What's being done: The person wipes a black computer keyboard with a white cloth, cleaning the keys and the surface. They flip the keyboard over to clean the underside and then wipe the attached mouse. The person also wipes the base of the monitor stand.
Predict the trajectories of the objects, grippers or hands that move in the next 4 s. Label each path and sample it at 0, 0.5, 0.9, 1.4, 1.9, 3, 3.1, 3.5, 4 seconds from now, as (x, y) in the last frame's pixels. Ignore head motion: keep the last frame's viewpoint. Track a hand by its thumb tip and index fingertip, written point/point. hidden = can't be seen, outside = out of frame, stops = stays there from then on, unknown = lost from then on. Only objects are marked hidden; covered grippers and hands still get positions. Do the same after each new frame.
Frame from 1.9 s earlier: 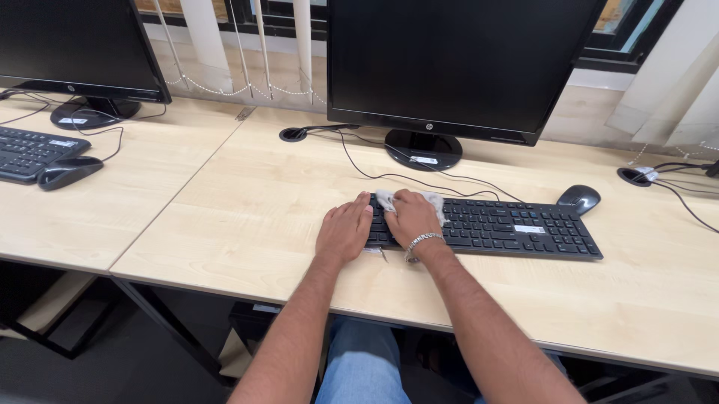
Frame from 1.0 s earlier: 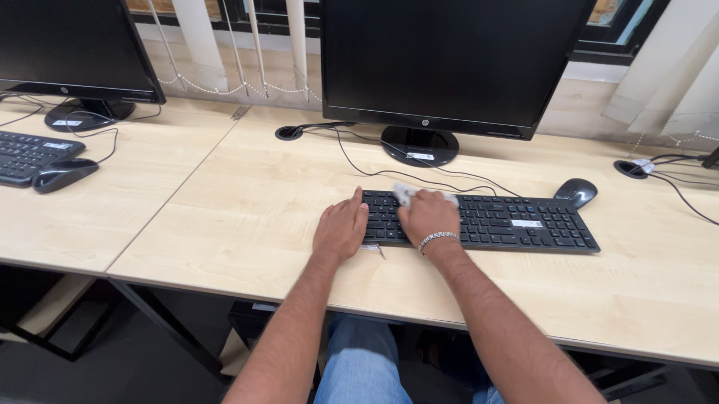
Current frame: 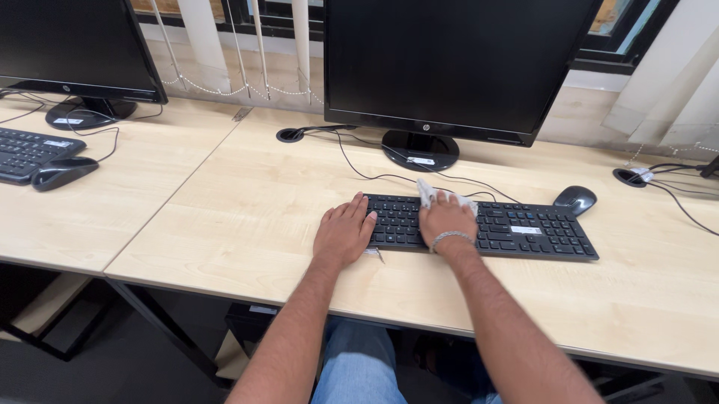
white cloth: (446, 201) (453, 205) (461, 203) (418, 205) (470, 207) (509, 213) (507, 213) (493, 213) (502, 211)
left hand: (371, 216)/(364, 197) (373, 218)/(363, 196) (375, 217)/(363, 198) (367, 213)/(363, 196) (377, 211)/(366, 196) (432, 260)/(412, 211) (428, 259)/(410, 210) (421, 250)/(403, 206) (457, 264)/(432, 200)
right hand: (424, 206)/(433, 198) (427, 208)/(441, 212) (444, 210)/(455, 203) (406, 218)/(411, 203) (457, 214)/(463, 201) (502, 221)/(509, 209) (500, 223)/(506, 217) (473, 214)/(481, 224) (493, 219)/(500, 217)

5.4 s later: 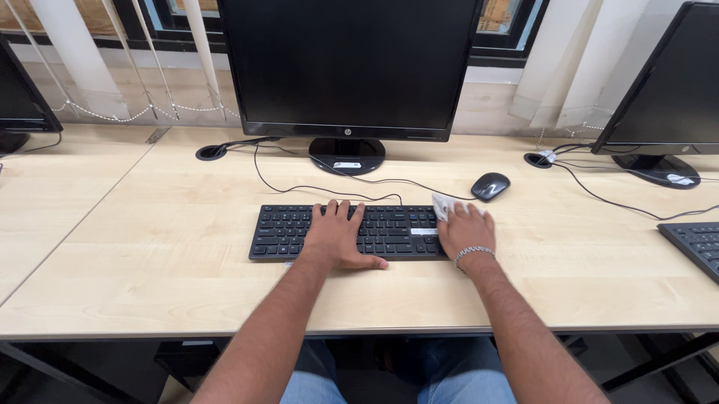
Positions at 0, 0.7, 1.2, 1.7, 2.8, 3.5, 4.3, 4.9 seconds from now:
white cloth: (452, 209) (448, 216) (450, 210) (437, 214) (475, 237) (455, 231) (447, 233) (427, 223)
left hand: (386, 272)/(358, 206) (391, 266)/(353, 208) (392, 266)/(353, 208) (426, 262)/(392, 210) (425, 260)/(396, 218) (424, 262)/(396, 219) (425, 258)/(391, 211) (413, 261)/(380, 215)
right hand: (443, 222)/(451, 207) (454, 224)/(459, 218) (454, 220)/(460, 212) (435, 226)/(438, 210) (463, 252)/(477, 234) (448, 241)/(457, 225) (436, 246)/(440, 236) (409, 234)/(409, 212)

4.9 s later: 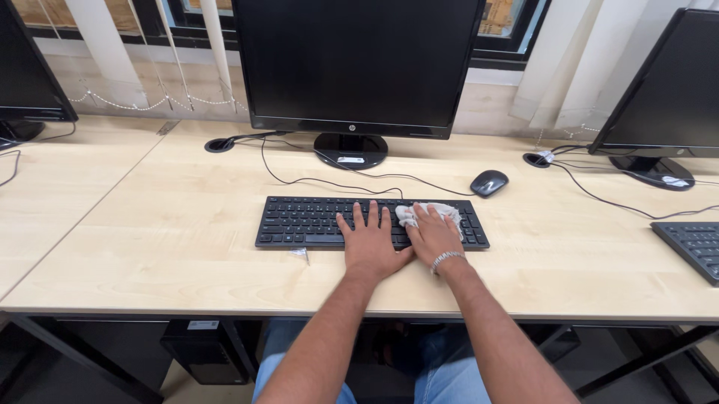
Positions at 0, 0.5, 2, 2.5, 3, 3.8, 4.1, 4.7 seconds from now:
black computer keyboard: (371, 223) (379, 228) (403, 228) stops
white cloth: (428, 217) (434, 222) (322, 220) (324, 219) (335, 213) (355, 213) (381, 212) (318, 220)
left hand: (414, 250)/(383, 207) (320, 249)/(287, 214) (281, 220)/(281, 208) (277, 218)/(284, 206) (277, 217)/(285, 207) (284, 227)/(284, 210) stops
right hand: (410, 226)/(411, 206) (422, 231)/(422, 222) (305, 229)/(310, 228) (303, 226)/(310, 227) (314, 219)/(320, 216) (351, 218)/(356, 217) (374, 218)/(383, 221) (300, 228)/(306, 231)

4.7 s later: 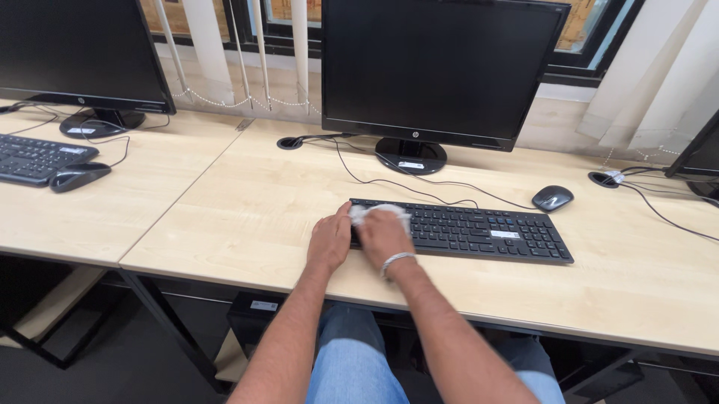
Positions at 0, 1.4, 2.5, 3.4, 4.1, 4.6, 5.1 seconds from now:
white cloth: (380, 215) (428, 223) (419, 231) (366, 221) (364, 219) (367, 226) (375, 228)
left hand: (345, 215)/(348, 202) (349, 221)/(347, 203) (381, 213)/(388, 208) (339, 227)/(345, 209) (334, 230)/(343, 207) stops
right hand: (363, 221)/(367, 226) (428, 226)/(432, 234) (434, 226)/(426, 224) (367, 237)/(369, 226) (374, 231)/(371, 227) (378, 231)/(376, 231) (383, 244)/(384, 234)

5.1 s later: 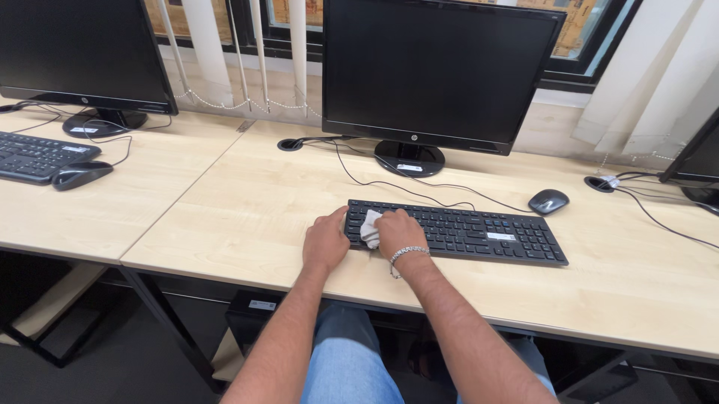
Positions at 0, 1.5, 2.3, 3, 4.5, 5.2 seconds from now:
white cloth: (374, 228) (417, 229) (438, 228) (366, 231) (414, 229) (430, 223)
left hand: (337, 234)/(344, 207) (365, 230)/(349, 207) (346, 209)/(345, 204) (343, 210)/(347, 205) (359, 243)/(354, 206) (364, 241)/(352, 200)
right hand: (382, 244)/(383, 234) (424, 242)/(420, 231) (444, 239)/(444, 233) (377, 246)/(369, 234) (398, 251)/(399, 224) (422, 232)/(413, 217)

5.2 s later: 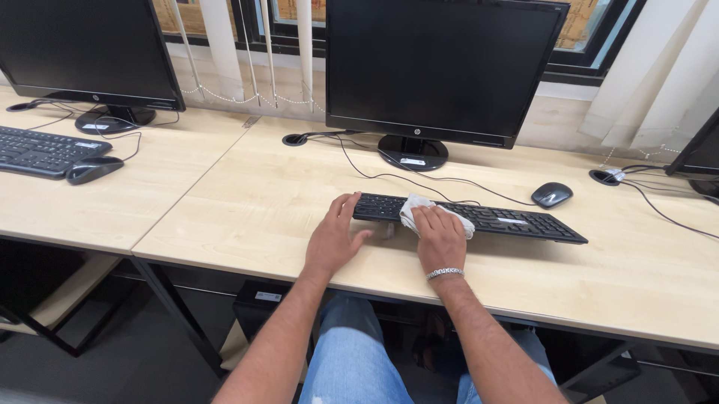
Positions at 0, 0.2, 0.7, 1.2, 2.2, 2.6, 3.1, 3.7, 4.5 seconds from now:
white cloth: (431, 217) (431, 217) (433, 218) (433, 218) (432, 220) (434, 219) (432, 217) (418, 216) (409, 227)
small white paper tag: (390, 231) (390, 231) (390, 231) (387, 234) (330, 207) (325, 204) stops
left hand: (367, 234)/(355, 194) (361, 236)/(343, 193) (388, 244)/(384, 236) (384, 241)/(374, 241) (335, 219)/(328, 208) (335, 216)/(318, 191) (369, 226)/(370, 203) (376, 228)/(366, 203) (335, 217)/(332, 211)
right hand: (424, 225)/(415, 210) (424, 227)/(416, 212) (427, 230)/(416, 212) (427, 234)/(416, 213) (427, 233)/(416, 214) (427, 234)/(417, 215) (427, 230)/(414, 212) (406, 231)/(399, 220) (415, 230)/(409, 223)

